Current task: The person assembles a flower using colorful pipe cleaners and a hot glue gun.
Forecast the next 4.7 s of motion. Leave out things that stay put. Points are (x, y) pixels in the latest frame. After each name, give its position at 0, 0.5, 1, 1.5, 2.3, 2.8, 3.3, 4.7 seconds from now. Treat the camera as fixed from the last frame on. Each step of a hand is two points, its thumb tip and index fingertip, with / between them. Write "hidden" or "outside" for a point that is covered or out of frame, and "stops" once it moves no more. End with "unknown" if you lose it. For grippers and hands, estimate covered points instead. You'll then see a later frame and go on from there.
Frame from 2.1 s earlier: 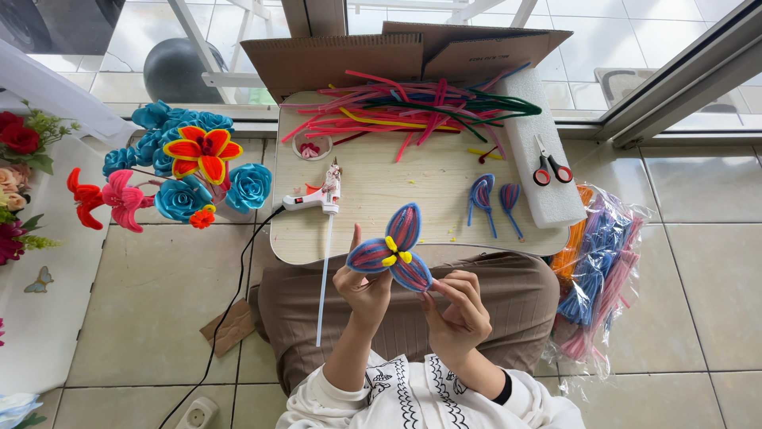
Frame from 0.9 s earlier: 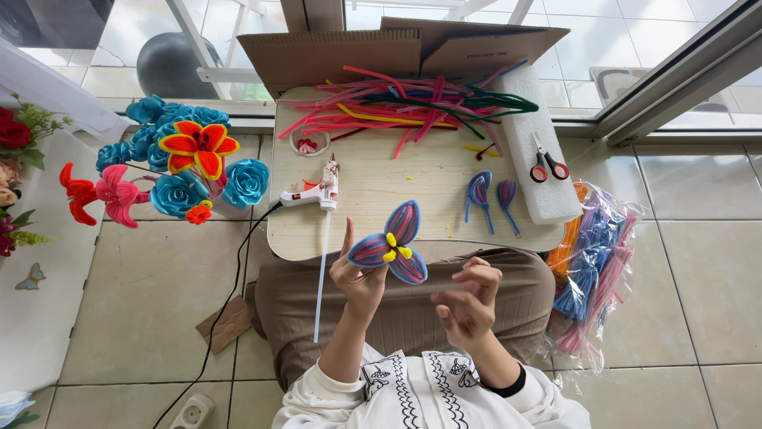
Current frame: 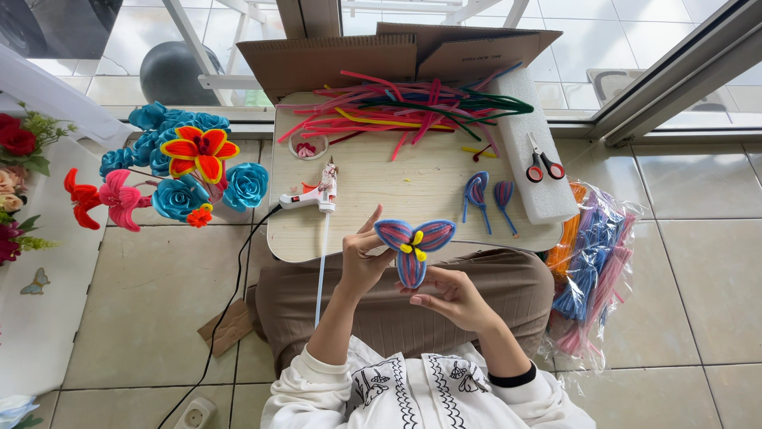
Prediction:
blue and pink three-petal pipe cleaner flower: (413, 245) (421, 250) (402, 235) (390, 236) (371, 234) (400, 232) (410, 234) (389, 237)
left hand: (404, 242)/(404, 243) (412, 248)/(415, 247) (396, 237)/(395, 236) (386, 245)/(381, 245) (365, 241)/(364, 244) (388, 232)/(391, 232) (401, 235)/(403, 232) (387, 240)/(383, 243)
right hand: (409, 300)/(401, 283) (413, 292)/(408, 292) (418, 285)/(433, 261) (412, 267)/(423, 263) (389, 286)/(390, 289) (413, 336)/(409, 337) (414, 281)/(406, 282) (416, 273)/(432, 261)

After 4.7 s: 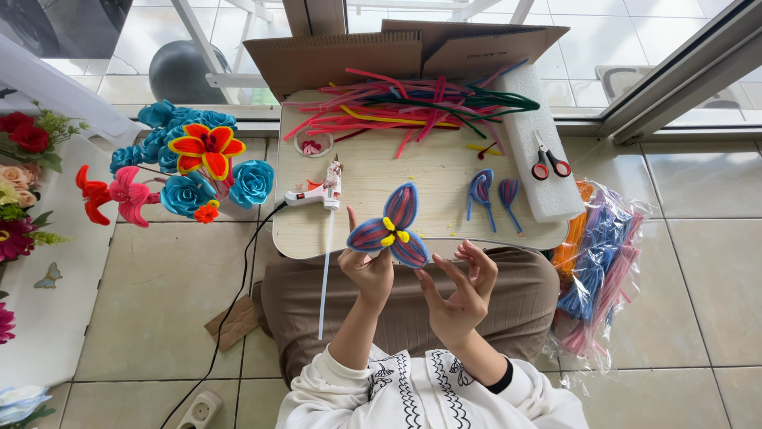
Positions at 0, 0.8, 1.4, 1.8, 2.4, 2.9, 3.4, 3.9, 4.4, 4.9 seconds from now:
blue and pink three-petal pipe cleaner flower: (394, 232) (390, 241) (389, 236) (416, 235) (427, 254) (419, 247) (425, 265) (428, 295) (427, 299) (428, 290)
left hand: (392, 236)/(388, 238) (383, 242)/(381, 245) (390, 235)/(385, 238) (408, 233)/(408, 233) (420, 250)/(417, 249) (413, 242)/(411, 239) (417, 250)/(421, 252) (420, 274)/(425, 281) (421, 279)/(426, 287) (423, 280)/(425, 283)
right hand: (421, 268)/(436, 257) (410, 272)/(426, 263) (420, 274)/(424, 268) (444, 272)/(435, 265) (428, 294)/(425, 282) (441, 279)/(434, 266) (469, 256)/(463, 247) (450, 240)/(434, 247) (442, 265)/(423, 254) (441, 256)/(425, 252)

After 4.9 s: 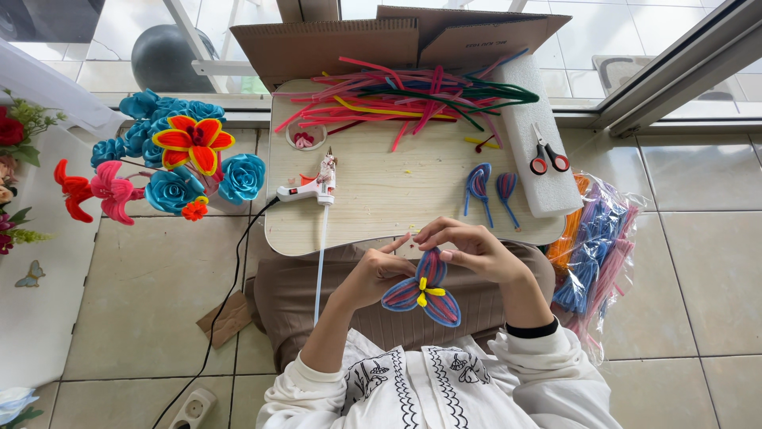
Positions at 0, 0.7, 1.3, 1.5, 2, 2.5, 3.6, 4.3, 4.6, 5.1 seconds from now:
blue and pink three-petal pipe cleaner flower: (424, 291) (426, 295) (417, 257) (414, 247) (421, 252) (424, 266) (422, 258) (450, 311) (446, 289) (449, 295)
left hand: (419, 279)/(421, 283) (422, 290)/(422, 291) (409, 250)/(411, 251) (407, 246)/(409, 247) (415, 253)/(411, 252) (420, 253)/(415, 255) (416, 249)/(414, 250) (418, 290)/(436, 291) (421, 273)/(429, 275) (422, 279)/(428, 282)
right hand: (439, 257)/(421, 252) (447, 281)/(428, 265) (460, 275)/(455, 241) (455, 278)/(465, 223) (414, 267)/(416, 248) (430, 250)/(432, 228) (417, 282)/(421, 244) (538, 263)/(531, 249) (516, 272)/(513, 260) (514, 286)/(504, 277)

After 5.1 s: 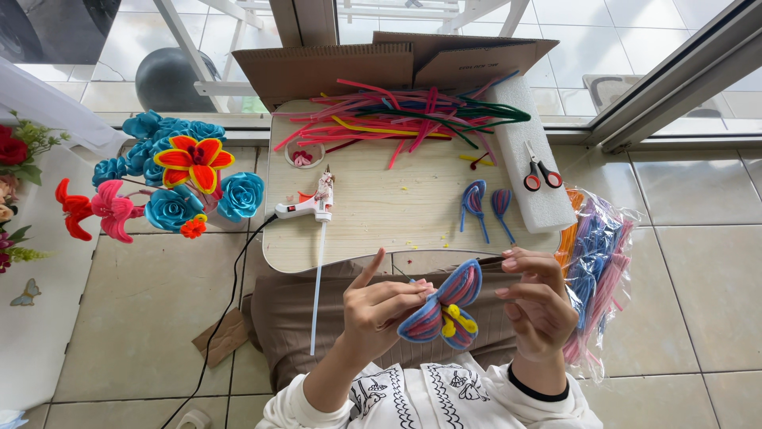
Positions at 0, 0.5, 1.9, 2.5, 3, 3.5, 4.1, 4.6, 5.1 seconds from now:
blue and pink three-petal pipe cleaner flower: (448, 312) (435, 302) (412, 286) (414, 284) (412, 283) (409, 275) (425, 288) (431, 298) (434, 318)
left hand: (421, 297)/(427, 299) (411, 295)/(416, 294) (410, 279)/(412, 280) (413, 279)/(414, 280) (410, 282)/(413, 282) (399, 268)/(402, 268) (416, 280)/(413, 280) (423, 288)/(419, 288) (430, 311)/(426, 307)
right hand: (512, 303)/(502, 294) (507, 291)/(501, 278) (458, 286)/(438, 287) (444, 298)/(443, 291) (441, 293)/(439, 290) (496, 264)/(486, 256) (475, 258)/(470, 238) (476, 253)/(453, 207) (470, 284)/(436, 234)

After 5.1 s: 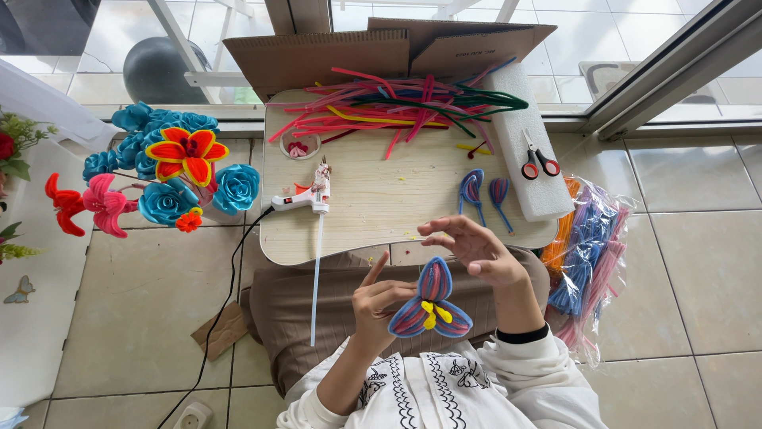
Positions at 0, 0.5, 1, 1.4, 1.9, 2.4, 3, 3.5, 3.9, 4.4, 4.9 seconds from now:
blue and pink three-petal pipe cleaner flower: (433, 309) (448, 333) (450, 332) (449, 331) (430, 306) (432, 300) (423, 293) (424, 290) (428, 292) stops
left hand: (429, 302)/(426, 298) (435, 320)/(435, 319) (439, 322)/(436, 320) (436, 320)/(433, 322) (414, 296)/(416, 298) (412, 286)/(415, 285) (413, 285)/(410, 286) (417, 284)/(412, 285) (419, 286)/(414, 289) (422, 292)/(418, 292) (421, 293)/(417, 292)
right hand: (470, 274)/(435, 225) (482, 322)/(425, 292) (480, 325)/(434, 306) (474, 320)/(434, 310) (450, 266)/(429, 275) (419, 257)/(411, 267) (482, 238)/(456, 228) (452, 267)/(441, 261) (449, 281)/(440, 241) stops

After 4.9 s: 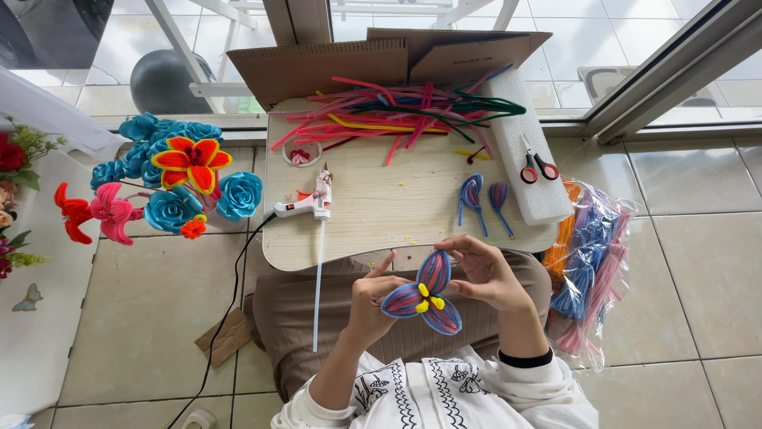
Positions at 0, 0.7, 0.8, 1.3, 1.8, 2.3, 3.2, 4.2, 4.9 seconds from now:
right hand: (448, 286)/(442, 248) (443, 285)/(434, 251) (458, 268)/(443, 236) (459, 254)/(435, 282) (445, 254)/(432, 284) (459, 257)/(434, 246) (454, 235)/(445, 232) (438, 319)/(429, 280) (437, 315)/(436, 304)

